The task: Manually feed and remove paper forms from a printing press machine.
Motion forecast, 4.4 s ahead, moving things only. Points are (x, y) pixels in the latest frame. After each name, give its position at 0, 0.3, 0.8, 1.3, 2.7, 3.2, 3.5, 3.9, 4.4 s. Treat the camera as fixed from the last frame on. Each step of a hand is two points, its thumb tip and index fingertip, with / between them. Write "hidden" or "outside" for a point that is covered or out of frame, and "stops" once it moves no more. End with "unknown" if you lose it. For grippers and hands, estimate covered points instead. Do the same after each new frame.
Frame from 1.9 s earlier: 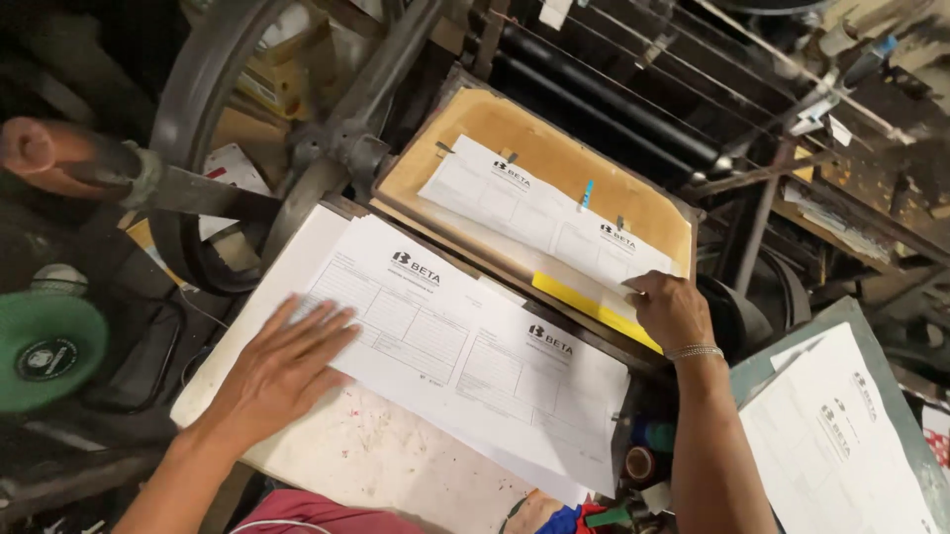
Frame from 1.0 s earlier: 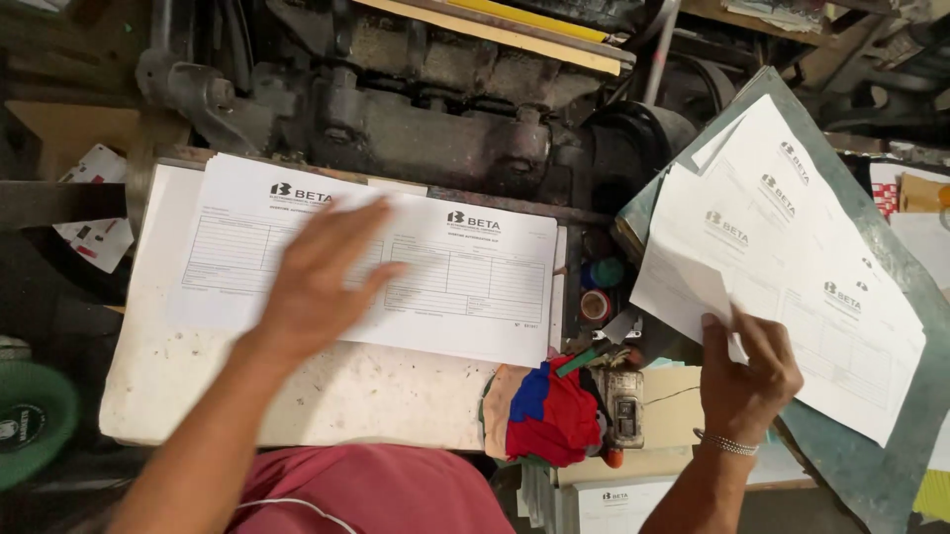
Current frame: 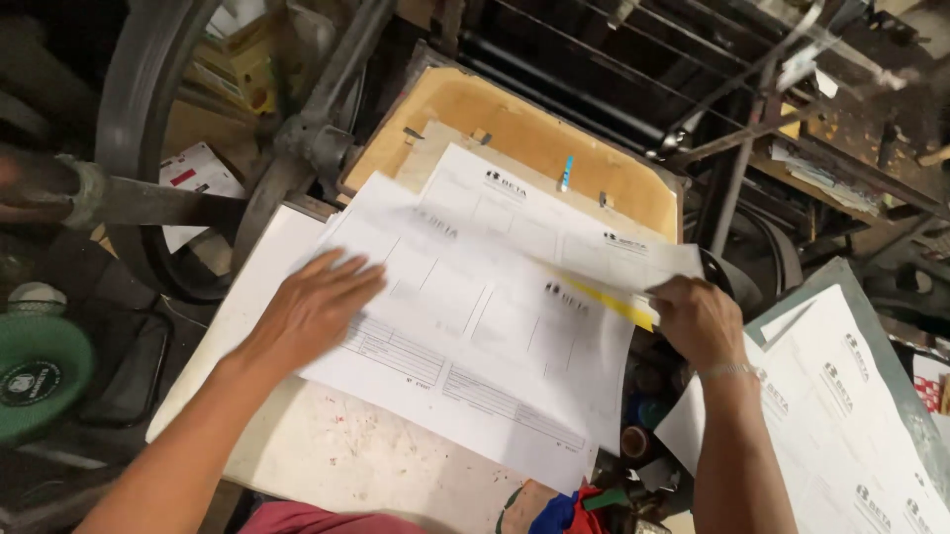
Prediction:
white BETA paper form: (475, 309) (444, 348) (435, 330) (435, 330) hidden hidden hidden hidden hidden
white BETA paper form: (557, 230) (527, 200) hidden hidden (449, 358) stops
white BETA paper form: (772, 430) (772, 430) (770, 421) (788, 461) (806, 497) (730, 402) (678, 337) (554, 246) (533, 213)
press lever with orange handle: (82, 194) (82, 194) (82, 194) (82, 194) hidden (137, 211) stops
left hand: (347, 300)/(382, 276) (352, 405)/(345, 344) (403, 347)/(404, 305) (692, 444)/(682, 435) unknown
right hand: (660, 298)/(655, 291) (614, 271)/(616, 243) (718, 454)/(739, 423) (775, 527)/(767, 490) outside unknown

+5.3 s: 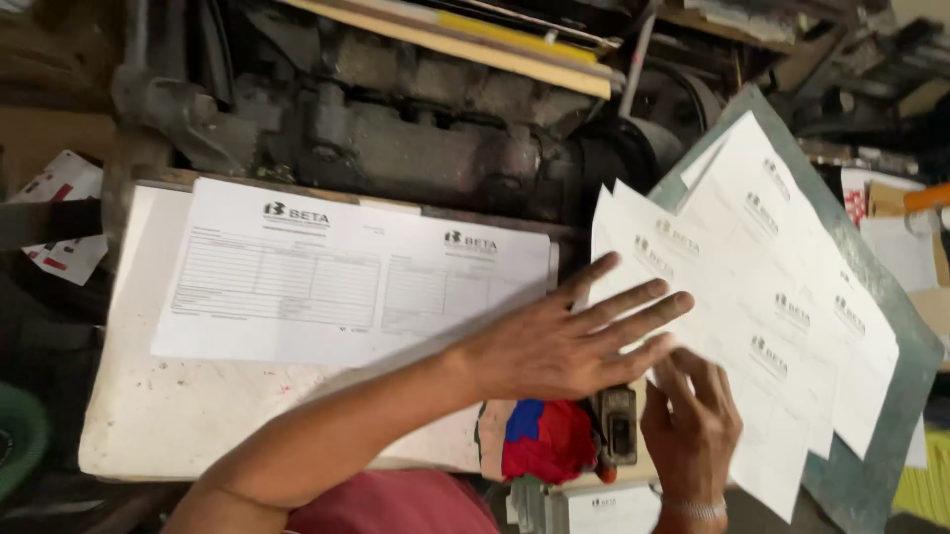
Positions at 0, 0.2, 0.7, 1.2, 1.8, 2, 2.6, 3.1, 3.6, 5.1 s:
white BETA paper form: (439, 95) (439, 87) (397, 237) (362, 306) (361, 296) (361, 296) (361, 296) hidden hidden hidden
white BETA paper form: (710, 349) (681, 322) (528, 158) (449, 109) (429, 131) (422, 138) (402, 160) (388, 315) (358, 291) hidden
white BETA paper form: (742, 289) (742, 289) (742, 289) (742, 289) (698, 307) (672, 324) (524, 191) (424, 142) hidden (382, 325)
white BETA paper form: hidden hidden hidden hidden hidden (783, 302) (783, 302) (783, 302) (746, 306) (424, 150)
left hand: (614, 354)/(644, 333) (539, 288)/(534, 289) (292, 237)/(317, 215) (269, 391)/(218, 304) (341, 331)/(306, 257) (533, 348)/(564, 315) (329, 200)/(333, 167) (275, 390)/(244, 329) (225, 340)/(173, 279) (276, 407)/(252, 345)
right hand: (671, 375)/(662, 348) (724, 431)/(715, 408) (608, 226)/(600, 219) (517, 203)/(513, 161) (651, 349)/(659, 325) (622, 362)/(611, 348) (640, 279)/(633, 273) (530, 201)/(530, 172) (666, 365)/(703, 331) (543, 199)/(535, 178)

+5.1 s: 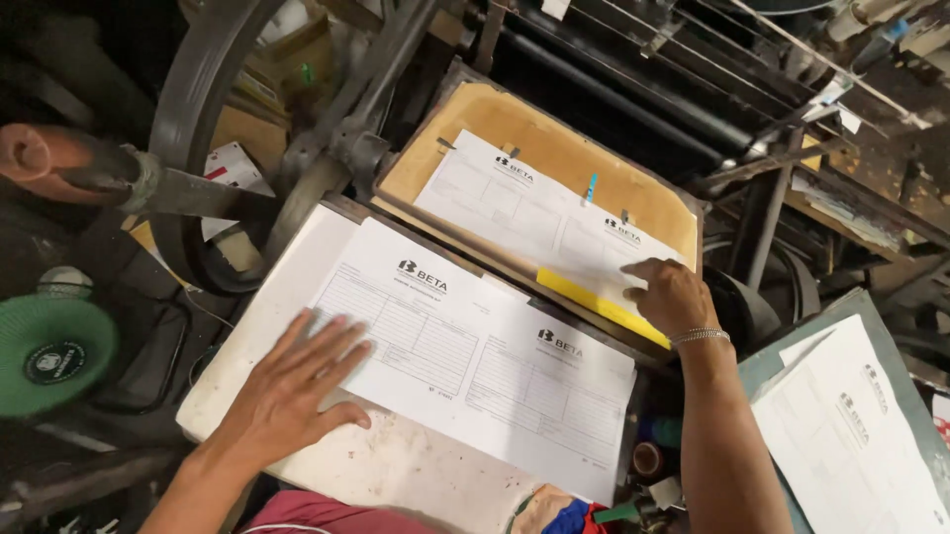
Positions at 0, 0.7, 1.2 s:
white BETA paper form: (468, 359) (437, 327) (437, 327)
white BETA paper form: (546, 223) (557, 200) (566, 181)
white BETA paper form: (839, 452) (815, 454) (719, 421)
left hand: (364, 402)/(365, 342) (379, 333)/(364, 278) (604, 377)/(617, 364)
right hand: (632, 290)/(629, 270) (750, 481)/(758, 469) outside

